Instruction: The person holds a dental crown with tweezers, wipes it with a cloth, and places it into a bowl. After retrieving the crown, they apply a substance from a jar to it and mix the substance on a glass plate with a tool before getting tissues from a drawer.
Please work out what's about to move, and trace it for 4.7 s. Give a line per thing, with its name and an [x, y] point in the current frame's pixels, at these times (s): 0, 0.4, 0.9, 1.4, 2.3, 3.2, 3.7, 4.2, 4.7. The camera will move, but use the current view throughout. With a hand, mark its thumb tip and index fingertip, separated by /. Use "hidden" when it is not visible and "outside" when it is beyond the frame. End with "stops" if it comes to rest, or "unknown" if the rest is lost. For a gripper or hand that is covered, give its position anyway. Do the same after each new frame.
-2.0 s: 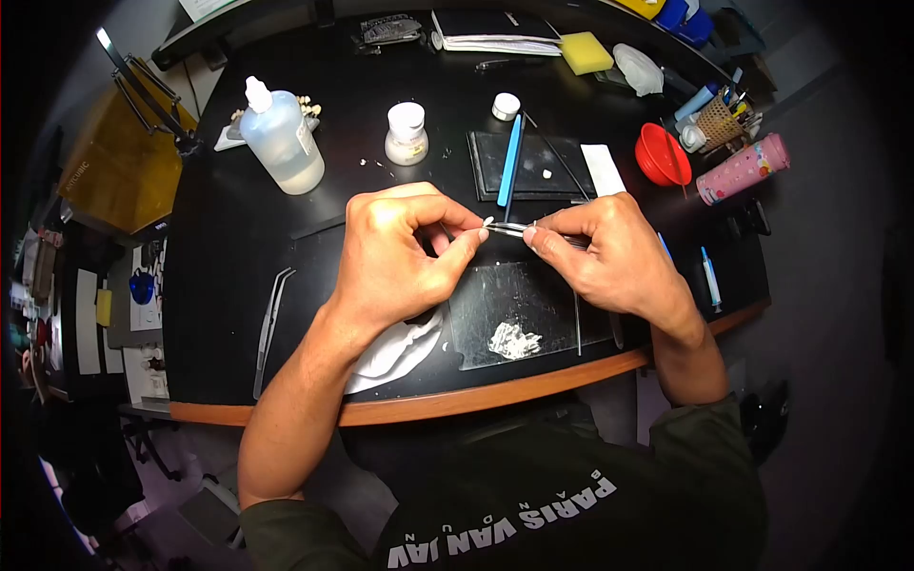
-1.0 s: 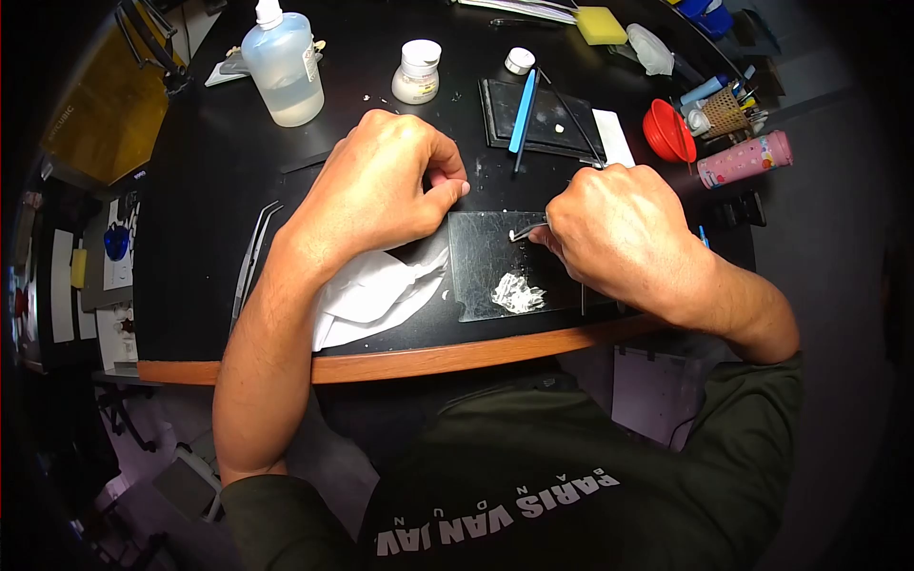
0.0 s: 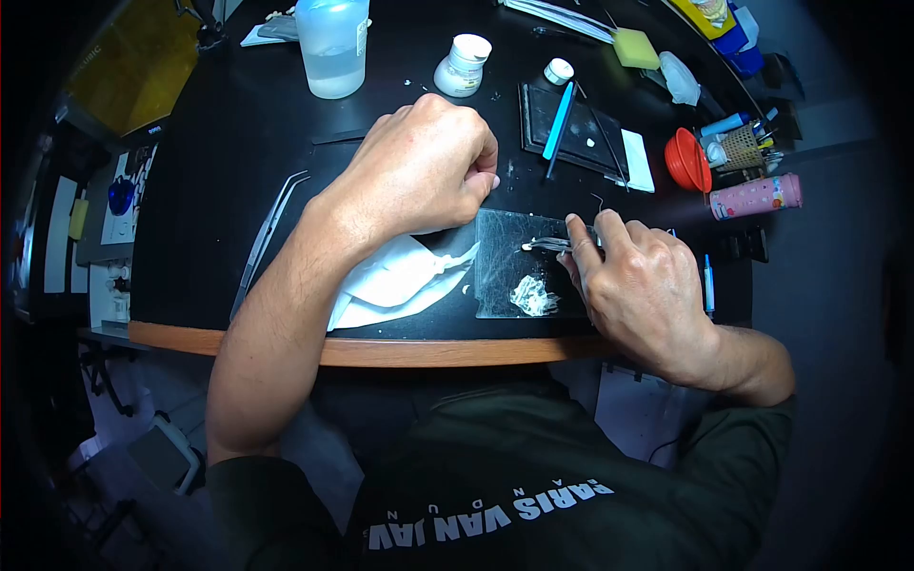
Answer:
curved metal locking tweezers: [567, 246] [569, 243] [569, 238] [565, 238] [562, 237] [561, 237] [561, 237] [561, 238] [583, 220]
small white dental crown: [526, 247] [526, 246] [526, 244] [525, 243] [525, 242] [525, 242] [524, 243] [526, 243] [529, 222]
right hand: [577, 261]/[583, 224] [579, 251]/[604, 247] [561, 249]/[608, 253] [581, 247]/[594, 216] [582, 244]/[588, 205] [587, 242]/[587, 207] [580, 254]/[585, 206] [579, 254]/[585, 207] [592, 235]/[596, 202]

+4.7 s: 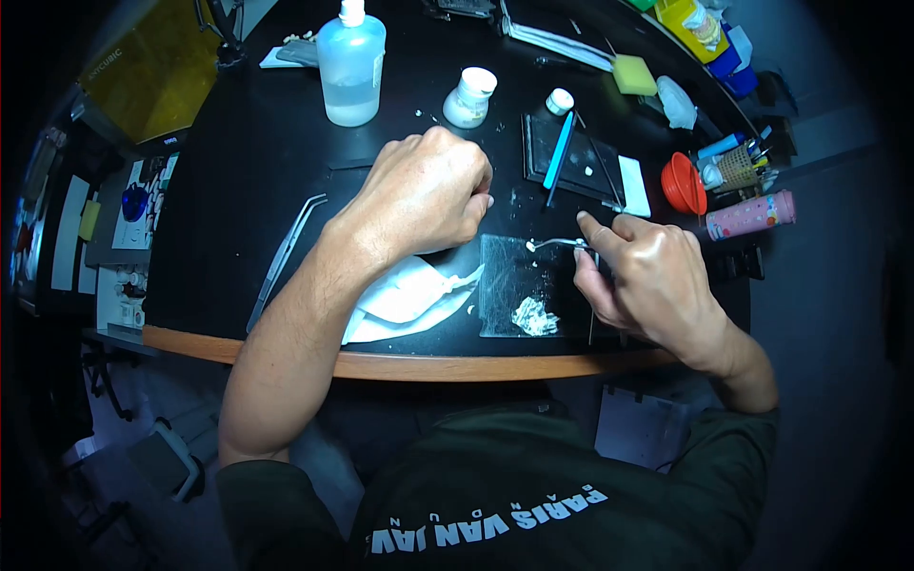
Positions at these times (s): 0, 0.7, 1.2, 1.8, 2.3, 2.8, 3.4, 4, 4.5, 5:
curved metal locking tweezers: [580, 246] [603, 253] [598, 252] [642, 235] [645, 237] [618, 229] [601, 215] [592, 219] [586, 223] [573, 228]
small white dental crown: [530, 247] [598, 234] [596, 227] [657, 196] [662, 193] [629, 185] [590, 188] [580, 194] [546, 204] [531, 213]
white tissue cloth: [406, 298] [406, 298] [406, 298] [406, 298] [406, 298] [406, 298] [406, 298] [406, 298] [428, 281] [427, 263]
left hand: [467, 198]/[465, 190] [462, 189]/[458, 187] [469, 191]/[462, 186] [476, 192]/[469, 186] [474, 194]/[469, 186] [460, 168]/[449, 168] [474, 195]/[426, 201] [462, 250]/[434, 232] [442, 316]/[414, 256] [436, 227]/[424, 215]
right hand: [587, 259]/[591, 228] [611, 259]/[571, 256] [607, 255]/[563, 257] [652, 231]/[602, 251] [656, 232]/[607, 255] [631, 217]/[574, 231] [601, 217]/[580, 218] [594, 227]/[578, 222] [576, 228]/[586, 209] [573, 240]/[585, 212]

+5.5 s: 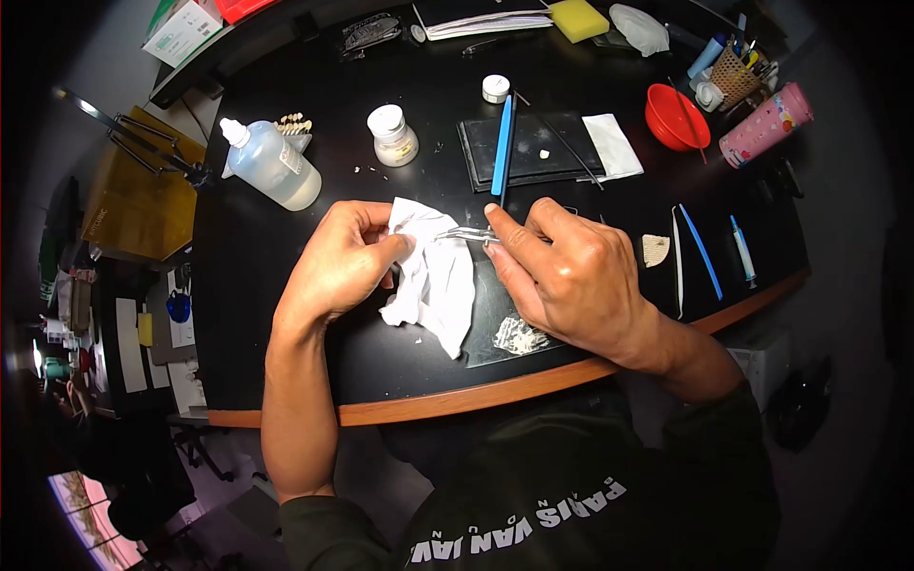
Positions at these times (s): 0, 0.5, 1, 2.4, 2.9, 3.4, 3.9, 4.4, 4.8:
curved metal locking tweezers: [488, 237] [496, 235] [493, 233] [497, 232] [500, 223] [505, 220] [670, 146] [691, 119] [685, 109]
small white dental crown: [434, 237] [443, 235] [439, 231] [460, 224] [456, 218] [453, 212] [638, 119] [685, 122] [678, 108]
white tissue cloth: [431, 276] [429, 272] [456, 279] [470, 280] [471, 264] [465, 248] [445, 251] [432, 255] [432, 257]
left hand: [410, 243]/[423, 238] [416, 235]/[422, 232] [411, 243]/[429, 244] [445, 233]/[446, 222] [443, 210]/[445, 205] [424, 198]/[432, 197] [406, 193]/[411, 195] [397, 195]/[402, 196] [398, 196]/[401, 197]
right hand: [499, 252]/[496, 216] [504, 249]/[501, 216] [501, 247]/[493, 215] [505, 246]/[501, 214] [509, 240]/[502, 209] [511, 244]/[513, 208] [676, 156]/[673, 158] [693, 124]/[713, 111] [682, 114]/[706, 105]

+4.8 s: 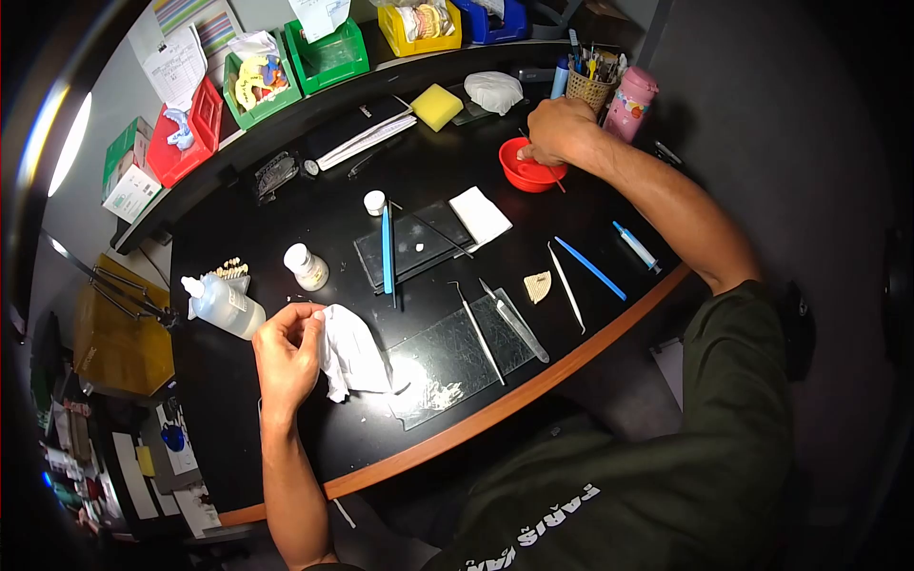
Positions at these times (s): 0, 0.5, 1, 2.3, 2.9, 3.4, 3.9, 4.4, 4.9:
curved metal locking tweezers: [533, 153] [542, 160] [545, 126] [605, 232] [603, 235] [599, 234] [589, 233] stops
small white dental crown: [520, 157] [532, 168] [529, 175] hidden hidden hidden hidden hidden hidden
white tissue cloth: [351, 353] [351, 356] [353, 366] [341, 351] [341, 351] [341, 351] [341, 351] [356, 377] [331, 395]
left hand: [316, 313]/[320, 314] [318, 315]/[322, 316] [319, 325]/[320, 319] [516, 167]/[505, 154] [514, 157]/[506, 147] [530, 152]/[521, 146] [485, 178]/[472, 180] [341, 376]/[336, 377] [316, 391]/[314, 386]
right hand: [529, 159]/[551, 139] [560, 156]/[557, 142] [556, 132]/[575, 123] [603, 238]/[608, 242] [600, 241]/[607, 247] [599, 240]/[603, 244] [594, 241]/[602, 248] [592, 240]/[599, 243] [593, 235]/[599, 236]

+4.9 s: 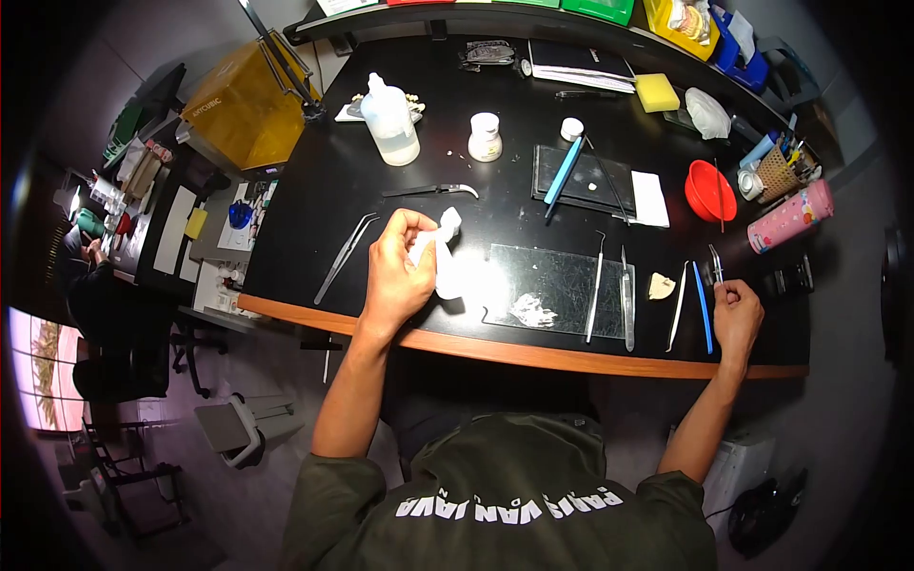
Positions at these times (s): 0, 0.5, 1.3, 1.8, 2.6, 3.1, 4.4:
white tissue cloth: [440, 251] [422, 226] [495, 178] [508, 181] [520, 193] [514, 193] [521, 202]
left hand: [430, 240]/[432, 234] [428, 228]/[433, 213] [500, 177]/[502, 162] [501, 178]/[503, 163] [511, 192]/[510, 171] [506, 189]/[507, 168] [514, 197]/[508, 180]
right hand: [720, 285]/[723, 290] [715, 290]/[722, 282] [533, 183]/[534, 187] [525, 187]/[527, 179] [534, 186]/[538, 184] [524, 192]/[529, 189] [541, 191]/[537, 180]

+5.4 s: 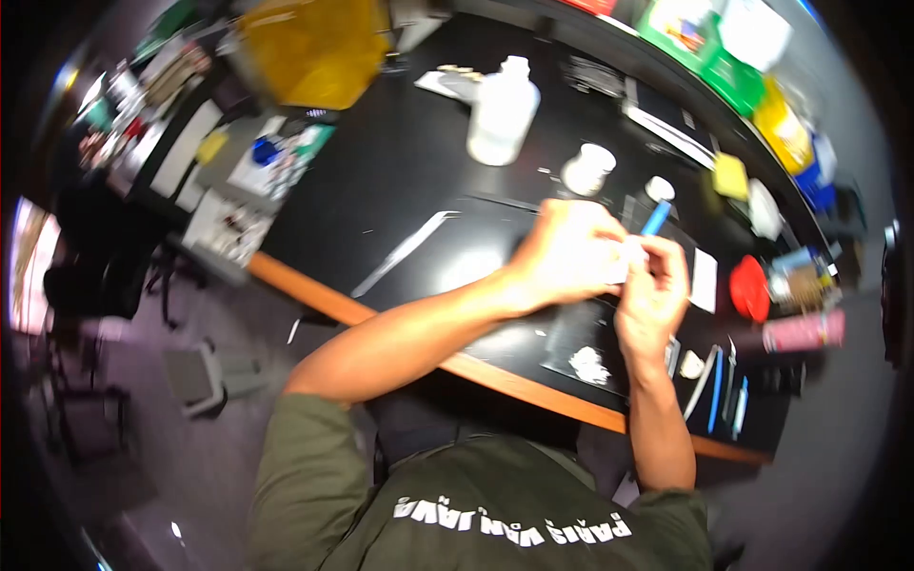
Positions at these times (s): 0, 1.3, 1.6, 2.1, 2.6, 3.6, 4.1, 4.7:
white tissue cloth: [623, 260] [605, 251] [600, 246] [596, 244] [597, 243] [595, 239] [598, 244] [604, 247]
left hand: [627, 258]/[624, 247] [625, 250]/[632, 240] [620, 247]/[626, 237] [618, 246]/[626, 233] [624, 242]/[630, 231] [616, 237]/[616, 229] [625, 254]/[619, 249] [623, 256]/[626, 232]

